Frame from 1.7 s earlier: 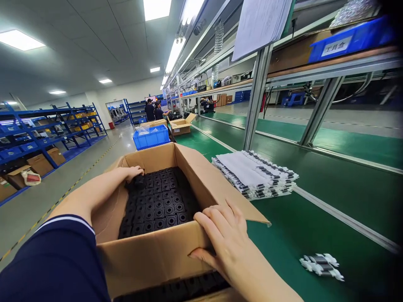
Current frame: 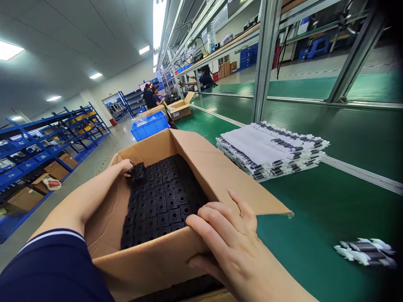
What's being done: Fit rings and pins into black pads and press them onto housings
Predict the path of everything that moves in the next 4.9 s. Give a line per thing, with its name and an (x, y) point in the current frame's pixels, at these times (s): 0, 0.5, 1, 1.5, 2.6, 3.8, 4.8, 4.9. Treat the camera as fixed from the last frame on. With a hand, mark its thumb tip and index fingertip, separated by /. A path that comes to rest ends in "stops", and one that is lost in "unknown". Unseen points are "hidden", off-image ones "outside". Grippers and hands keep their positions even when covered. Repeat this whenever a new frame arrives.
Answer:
cardboard box flap: (161, 263) (161, 262) (161, 261) (160, 261) (164, 261) outside stops

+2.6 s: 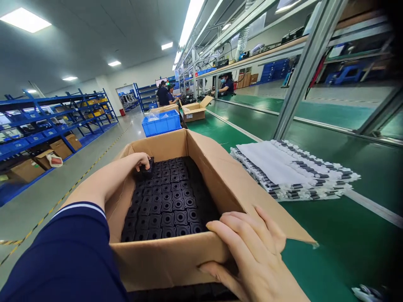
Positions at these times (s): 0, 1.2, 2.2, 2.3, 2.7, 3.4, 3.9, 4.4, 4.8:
cardboard box flap: (176, 262) outside outside outside outside outside outside hidden hidden

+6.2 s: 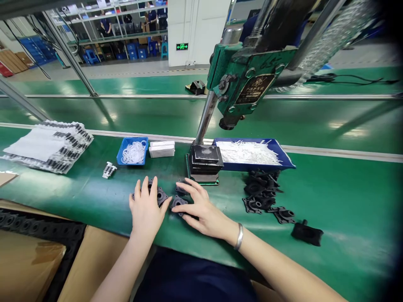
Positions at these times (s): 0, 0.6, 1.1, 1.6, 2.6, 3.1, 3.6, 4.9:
bunch of six black housings: (169, 197) (169, 194) (165, 199) (194, 207) (212, 202) (213, 201) (213, 202) (211, 206)
left hand: (166, 195)/(155, 178) (162, 205)/(153, 176) (155, 211)/(157, 178) (189, 227)/(177, 188) (205, 221)/(198, 180) (206, 218)/(199, 178) (207, 219)/(200, 179) (207, 223)/(200, 181)
right hand: (187, 215)/(174, 212) (181, 214)/(180, 185) (169, 217)/(168, 185) (202, 232)/(198, 190) (220, 228)/(214, 181) (222, 224)/(216, 182) (221, 224)/(215, 183) (216, 225)/(212, 190)

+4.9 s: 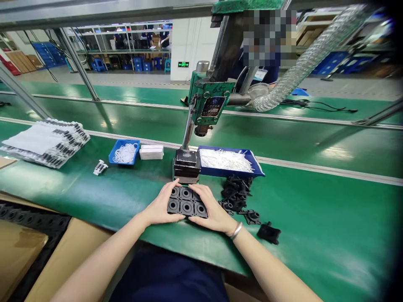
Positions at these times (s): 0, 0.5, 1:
left hand: (182, 218)/(180, 180) (153, 253)/(145, 202) unknown
right hand: (189, 219)/(189, 188) (225, 196)/(229, 173) outside

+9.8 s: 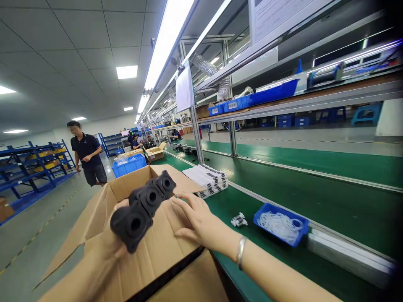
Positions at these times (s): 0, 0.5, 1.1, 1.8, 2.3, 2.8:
cardboard box flap: (148, 247) outside stops
bunch of three black housings: (145, 207) (247, 276) (279, 292) outside outside outside
left hand: (136, 208)/(135, 207) (243, 291)/(226, 274) (274, 288)/(262, 273) outside/(295, 297) outside/(293, 282) outside/(292, 281)
right hand: (177, 233)/(173, 201) outside/(279, 256) outside/(271, 274) outside/(296, 290) outside outside

